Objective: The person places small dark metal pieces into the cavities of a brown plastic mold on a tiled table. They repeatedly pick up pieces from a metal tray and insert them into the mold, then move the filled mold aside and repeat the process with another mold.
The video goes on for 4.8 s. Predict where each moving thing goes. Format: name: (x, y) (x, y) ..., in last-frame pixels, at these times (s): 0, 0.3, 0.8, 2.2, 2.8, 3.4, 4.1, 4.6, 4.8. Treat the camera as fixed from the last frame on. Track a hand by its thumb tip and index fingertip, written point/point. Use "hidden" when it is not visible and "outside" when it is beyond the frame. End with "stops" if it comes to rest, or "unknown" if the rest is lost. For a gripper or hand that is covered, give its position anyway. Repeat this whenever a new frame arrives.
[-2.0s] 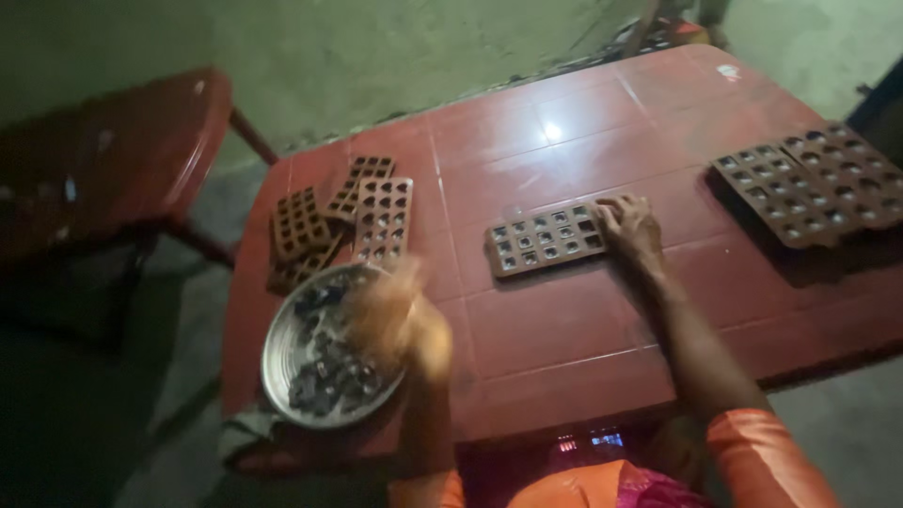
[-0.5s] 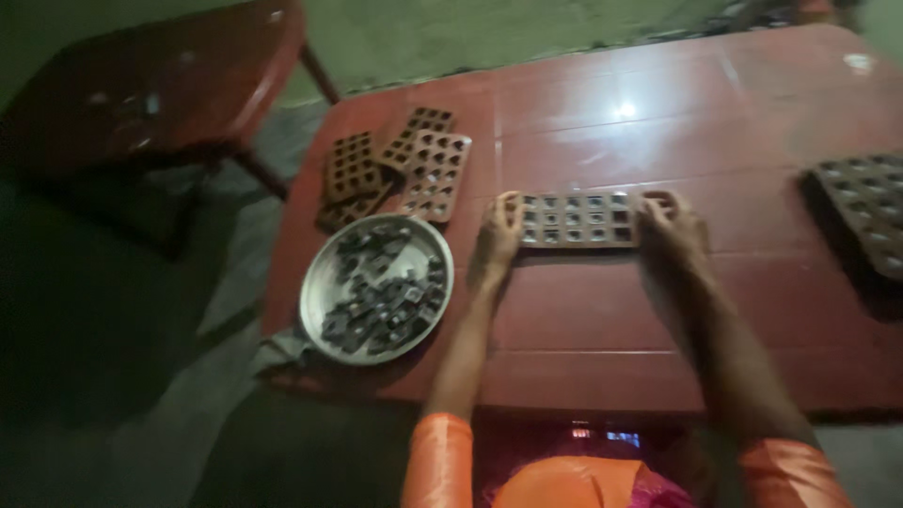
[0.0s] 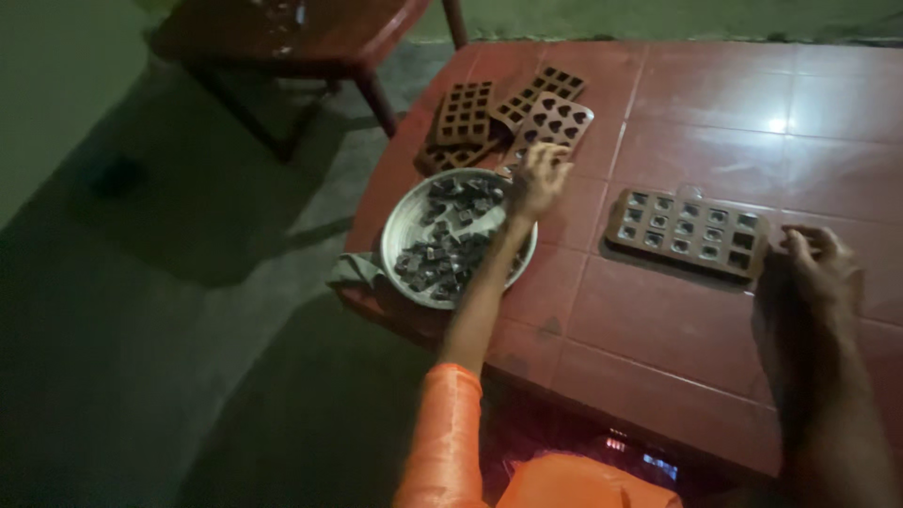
small dark metal piece: hidden hidden hidden (634, 268) (675, 284) (723, 301) (720, 302) (691, 249) (690, 251)
left hand: (566, 165)/(562, 150) (476, 184)/(462, 171) (488, 204)/(481, 182) (635, 282)/(649, 256) (637, 243)/(644, 229) (701, 296)/(721, 280) (714, 313)/(719, 291) (690, 265)/(691, 238) (689, 264)/(690, 237)
right hand: (791, 233)/(793, 233) (789, 242)/(789, 246) (788, 240)/(789, 244) (768, 243)/(769, 237) (775, 238)/(777, 233) (783, 241)/(780, 235) (781, 242)/(775, 233) (730, 260)/(725, 248) (715, 263)/(707, 246)

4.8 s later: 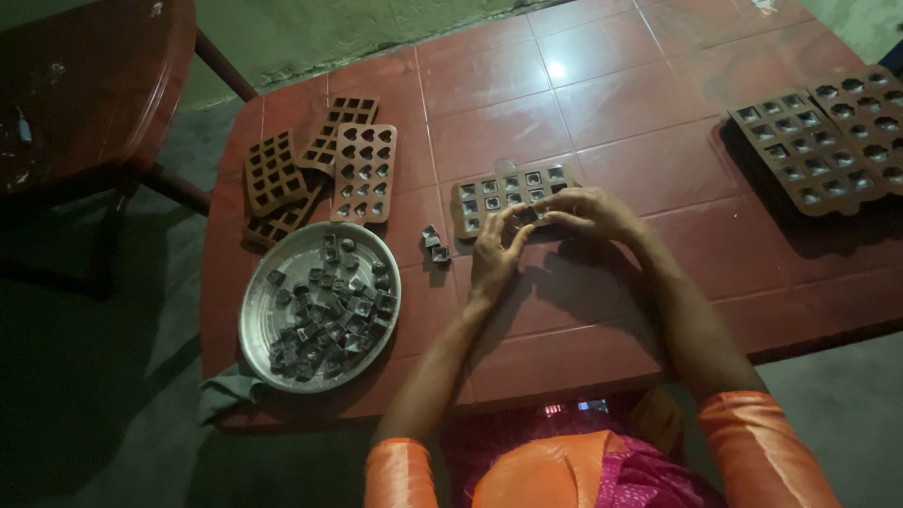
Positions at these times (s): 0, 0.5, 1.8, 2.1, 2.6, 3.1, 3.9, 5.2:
small dark metal piece: (526, 216) (525, 197) (551, 189) stops
left hand: (530, 228)/(520, 204) (523, 211)/(513, 185) (541, 203)/(537, 176) (542, 206)/(539, 176) (544, 206)/(542, 178) (545, 206)/(543, 177) (543, 208)/(536, 181) (552, 211)/(539, 188)
right hand: (550, 217)/(539, 205) (554, 215)/(537, 187) (569, 205)/(554, 185) (573, 205)/(558, 185) stops

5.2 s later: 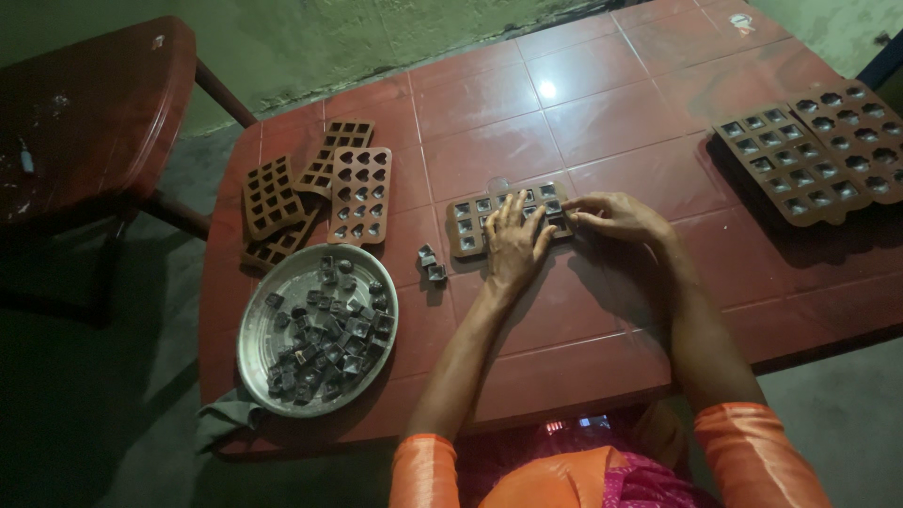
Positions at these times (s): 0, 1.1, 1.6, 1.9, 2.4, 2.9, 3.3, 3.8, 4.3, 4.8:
left hand: (553, 229)/(540, 206) (554, 230)/(540, 205) (553, 230)/(541, 206) (554, 230)/(542, 207) (554, 231)/(543, 208) (556, 233)/(543, 208) (559, 235)/(544, 206) (535, 216)/(514, 184) (526, 218)/(503, 185) (544, 219)/(531, 192)
right hand: (577, 219)/(564, 203) (576, 219)/(563, 198) (574, 220)/(558, 201) (573, 221)/(560, 201) (567, 223)/(553, 197) (567, 223)/(556, 188) (568, 222)/(554, 191) (547, 235)/(540, 193) (547, 231)/(545, 180) (545, 238)/(537, 192)

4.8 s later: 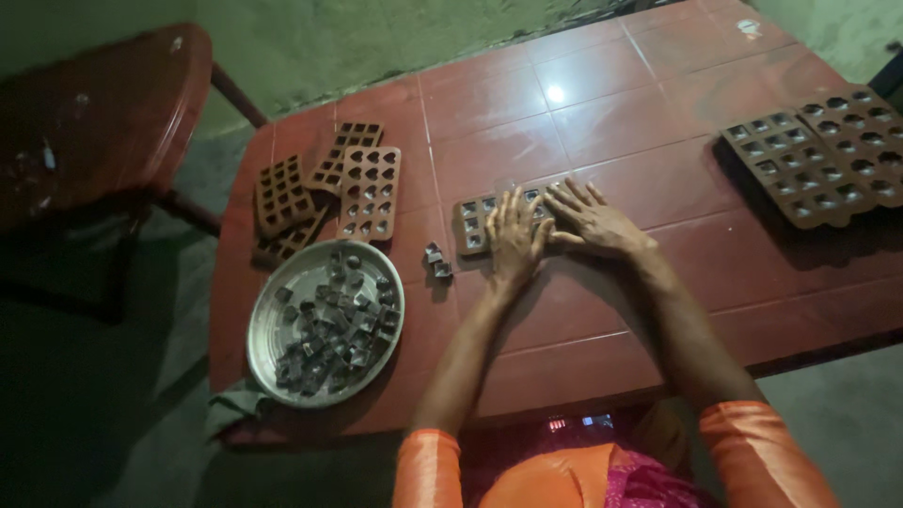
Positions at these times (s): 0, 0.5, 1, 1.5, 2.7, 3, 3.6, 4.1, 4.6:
small dark metal piece: (433, 253) (433, 253) (433, 253) (433, 253) (446, 256) (527, 261) (554, 234) (547, 234) (559, 226)
left hand: (552, 222)/(538, 195) (553, 229)/(540, 201) (556, 232)/(544, 211) (536, 262)/(526, 216) (454, 266)/(450, 248) (529, 271)/(529, 254) (558, 249)/(553, 228) (546, 248)/(535, 227) (554, 248)/(546, 228)
right hand: (552, 241)/(544, 195) (564, 250)/(557, 196) (584, 240)/(582, 190) (585, 227)/(583, 191) (587, 221)/(585, 189) (599, 208)/(592, 187) (593, 217)/(590, 207) (562, 243)/(551, 222) (571, 237)/(567, 216)

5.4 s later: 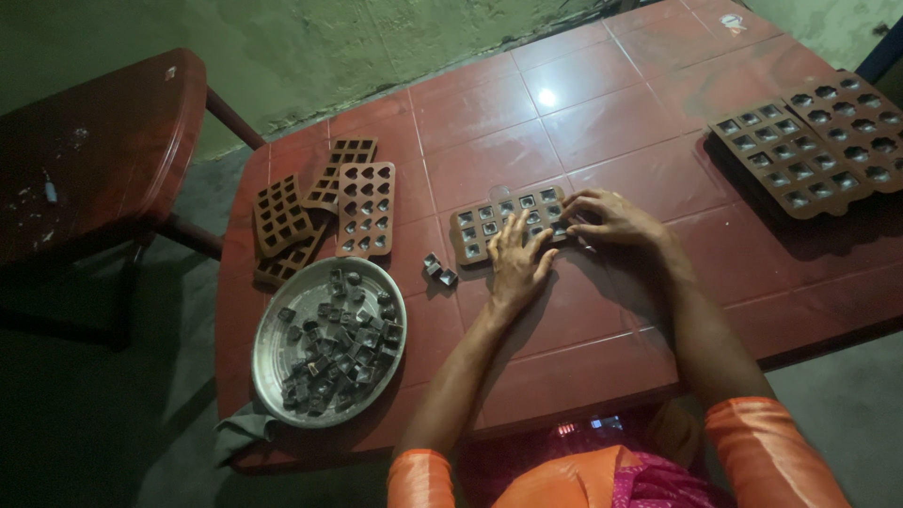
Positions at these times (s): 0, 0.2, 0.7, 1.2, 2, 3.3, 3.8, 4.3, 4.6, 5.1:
left hand: (555, 254)/(550, 230) (556, 254)/(550, 230) (555, 253)/(549, 229) (555, 255)/(549, 229) (556, 256)/(551, 234) (536, 236)/(536, 227) (561, 258)/(548, 228) stops
right hand: (571, 233)/(563, 218) (570, 233)/(562, 221) (579, 229)/(563, 217) (573, 227)/(567, 217) (575, 231)/(569, 222) (592, 205)/(587, 193) (587, 215)/(575, 211) (579, 229)/(558, 225) stops

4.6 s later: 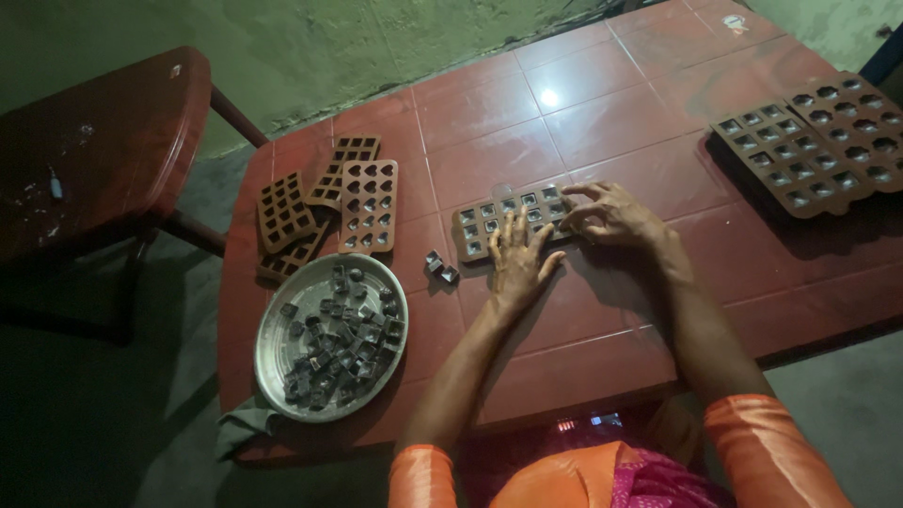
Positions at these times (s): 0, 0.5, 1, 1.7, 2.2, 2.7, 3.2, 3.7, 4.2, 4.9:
brown square-cavity mold: (515, 222) (515, 222) (515, 222) (515, 222) (543, 220) (527, 232) (578, 224) (892, 131) outside outside
small dark metal piece: (556, 209) (556, 209) (556, 209) (556, 209) (562, 217) (566, 224) (621, 229) outside outside outside
small dark metal piece: (562, 224) (562, 224) (563, 223) (563, 223) (568, 231) (572, 237) (624, 246) outside outside (898, 204)
left hand: (563, 257)/(549, 226) (562, 256)/(550, 229) (563, 255)/(548, 232) (562, 249)/(548, 224) (528, 221)/(498, 194) (480, 236)/(460, 212) (527, 214)/(516, 183) (809, 85)/(816, 64) (874, 85)/(890, 70) (869, 95)/(875, 89)
right hand: (583, 229)/(563, 228) (577, 227)/(562, 229) (581, 229)/(567, 230) (583, 201)/(576, 189) (589, 217)/(588, 207) (584, 217)/(589, 211) (638, 225)/(641, 218) outside outside outside

